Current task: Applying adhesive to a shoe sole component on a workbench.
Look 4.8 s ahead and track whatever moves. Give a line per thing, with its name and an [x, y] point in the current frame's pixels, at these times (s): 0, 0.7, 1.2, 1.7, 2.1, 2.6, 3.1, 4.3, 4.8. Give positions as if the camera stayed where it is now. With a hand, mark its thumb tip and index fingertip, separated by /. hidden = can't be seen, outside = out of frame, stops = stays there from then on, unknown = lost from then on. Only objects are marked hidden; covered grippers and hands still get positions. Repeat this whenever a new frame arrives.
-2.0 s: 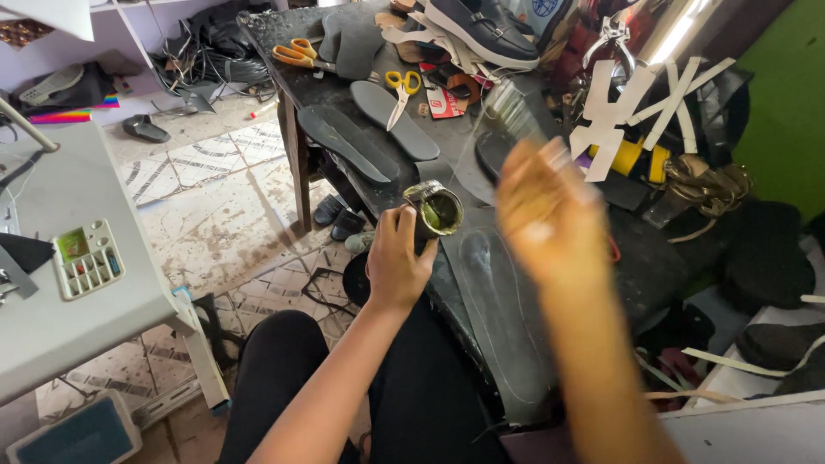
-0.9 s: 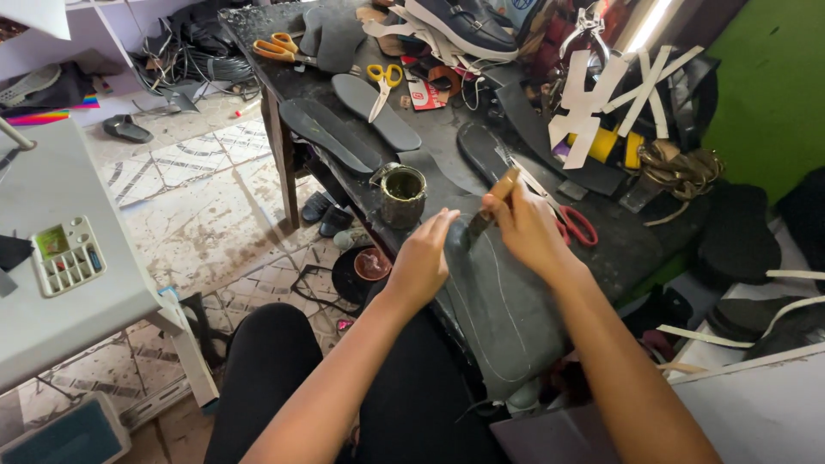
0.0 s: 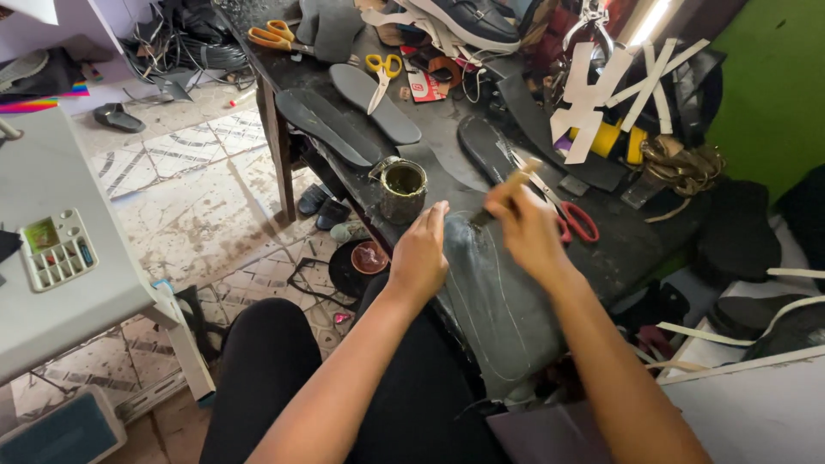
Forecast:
wooden-handled glue brush: [504, 193] [481, 193] [477, 207] [545, 262] [481, 185] [475, 179] [468, 178] [513, 187] [495, 169]
right hand: [493, 208]/[496, 201] [478, 207]/[479, 198] [474, 224]/[475, 218] [527, 280]/[523, 273] [471, 198]/[482, 191] [462, 196]/[476, 190] [455, 193]/[471, 188] [488, 197]/[509, 189] [476, 185]/[496, 180]

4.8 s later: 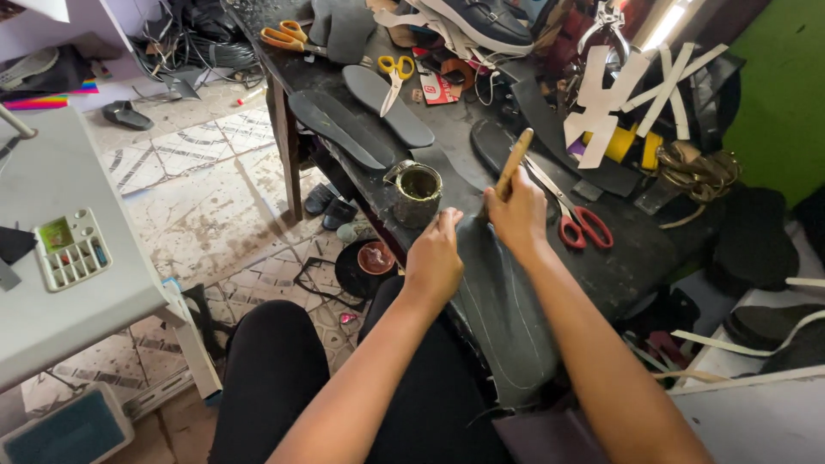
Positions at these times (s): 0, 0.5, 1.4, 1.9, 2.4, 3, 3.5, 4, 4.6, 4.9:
open metal glue tin: [416, 196] [416, 196] [416, 196] [416, 196] [416, 196] [416, 196] [416, 196] [417, 198] [430, 274] [439, 294]
wooden-handled glue brush: [508, 174] [520, 196] [524, 270] [520, 222] [529, 270] [483, 218] [620, 339] [593, 277] [480, 320] [468, 341]
left hand: [447, 242]/[456, 215] [446, 244]/[454, 214] [445, 244]/[454, 213] [445, 246]/[455, 215] [444, 246]/[454, 215] [443, 243]/[453, 214] [443, 238]/[455, 209] [438, 217]/[389, 189] [422, 294]/[408, 249] [426, 313]/[420, 265]
right hand: [489, 190]/[509, 184] [501, 211]/[519, 204] [512, 288]/[513, 278] [506, 238]/[511, 229] [520, 287]/[520, 279] [476, 236]/[483, 224] [587, 374]/[580, 360] [601, 279]/[593, 266] [479, 322]/[487, 300] [460, 338]/[458, 317]

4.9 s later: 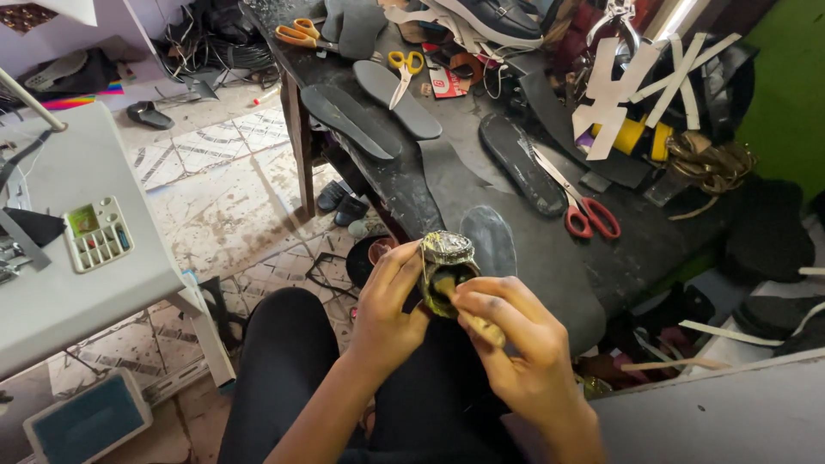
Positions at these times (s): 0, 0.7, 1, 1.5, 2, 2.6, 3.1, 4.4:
open metal glue tin: [447, 276] [463, 286] [464, 288] [445, 276] [431, 264] [439, 252] [437, 230] [418, 163]
wooden-handled glue brush: [473, 317] [480, 322] [481, 319] [542, 302] [506, 280] [547, 218] [542, 201] [494, 230]
left hand: [434, 295]/[429, 247] [437, 307]/[443, 264] [439, 309]/[442, 266] [425, 297]/[420, 258] [417, 285]/[406, 248] [454, 287]/[410, 248] [443, 257]/[409, 219] [447, 220]/[447, 207]
right hand: [466, 314]/[464, 294] [478, 320]/[475, 301] [478, 320]/[477, 300] [559, 298]/[559, 292] [539, 283]/[528, 291] [589, 207]/[573, 224] [610, 208]/[566, 222] [490, 246]/[496, 239]

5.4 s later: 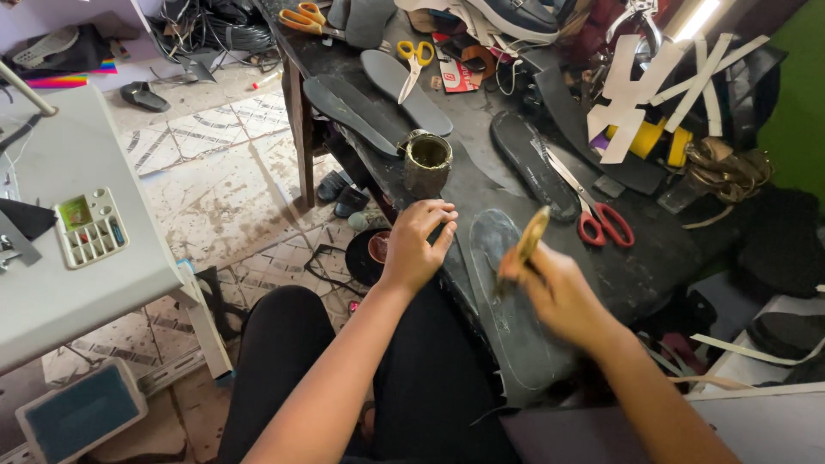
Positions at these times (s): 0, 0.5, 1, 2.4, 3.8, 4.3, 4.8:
wooden-handled glue brush: [521, 253] [490, 218] [481, 216] [559, 242] [520, 224] [556, 228] [497, 192]
right hand: [510, 271]/[507, 264] [485, 234]/[485, 225] [479, 227]/[480, 217] [535, 266]/[529, 258] [509, 246]/[507, 237] [529, 252]/[527, 246] [489, 209]/[492, 202]

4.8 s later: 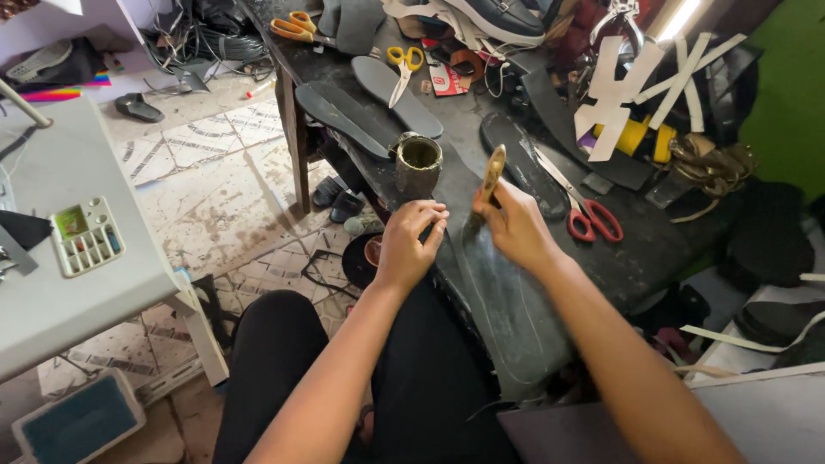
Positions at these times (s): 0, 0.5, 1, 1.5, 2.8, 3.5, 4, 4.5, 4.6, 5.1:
wooden-handled glue brush: [486, 189] [478, 206] [474, 196] [559, 190] [579, 234] [528, 211] [566, 299] [738, 438] [735, 406] [640, 371]
left hand: [444, 223]/[444, 217] [444, 222]/[444, 216] [444, 223]/[444, 216] [444, 223]/[443, 217] [441, 222]/[442, 217] [443, 224]/[443, 218] [442, 224]/[443, 218] [435, 216]/[430, 205] [421, 201]/[410, 194] [432, 204]/[404, 170]
right hand: [479, 207]/[482, 200] [474, 219]/[473, 211] [470, 215]/[470, 206] [528, 206]/[527, 194] [546, 252]/[543, 238] [513, 223]/[509, 211] [538, 334]/[528, 321] [728, 446]/[701, 425] [759, 415]/[728, 401] [662, 375]/[635, 351]

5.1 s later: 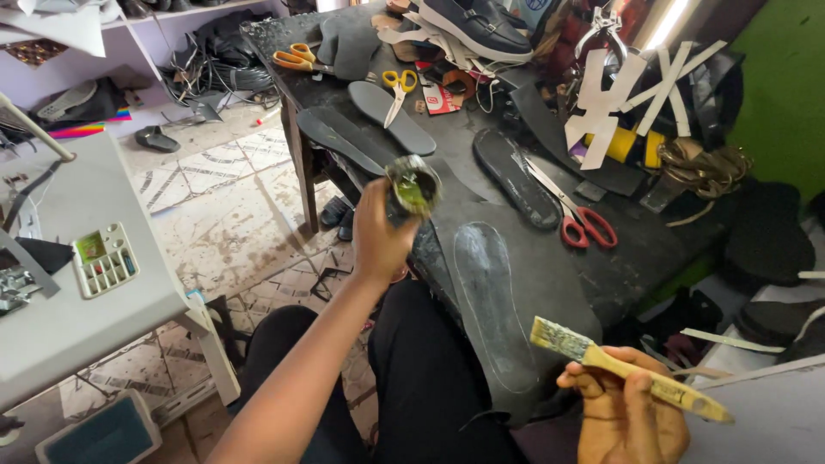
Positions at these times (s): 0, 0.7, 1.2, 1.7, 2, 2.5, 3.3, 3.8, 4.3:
open metal glue tin: [411, 191] [447, 341] [446, 351] [442, 348] [428, 342] [423, 332] [422, 313] [405, 300] [371, 288]
wooden-handled glue brush: [625, 370] [473, 385] [468, 403] [521, 366] [542, 372] [474, 380] [517, 298] [436, 351] hidden
left hand: [424, 217]/[395, 186] [425, 362]/[423, 320] [422, 369]/[418, 322] [416, 371]/[415, 325] [415, 365]/[403, 319] [401, 358]/[394, 317] [422, 346]/[393, 301] [397, 333]/[375, 300] [387, 311]/[348, 287]
right hand: [645, 372]/[620, 351] [450, 382]/[452, 357] [447, 401]/[447, 372] [518, 366]/[522, 351] [547, 367]/[548, 356] [498, 359]/[493, 385] [544, 280]/[532, 300] [459, 339]/[452, 347] unknown

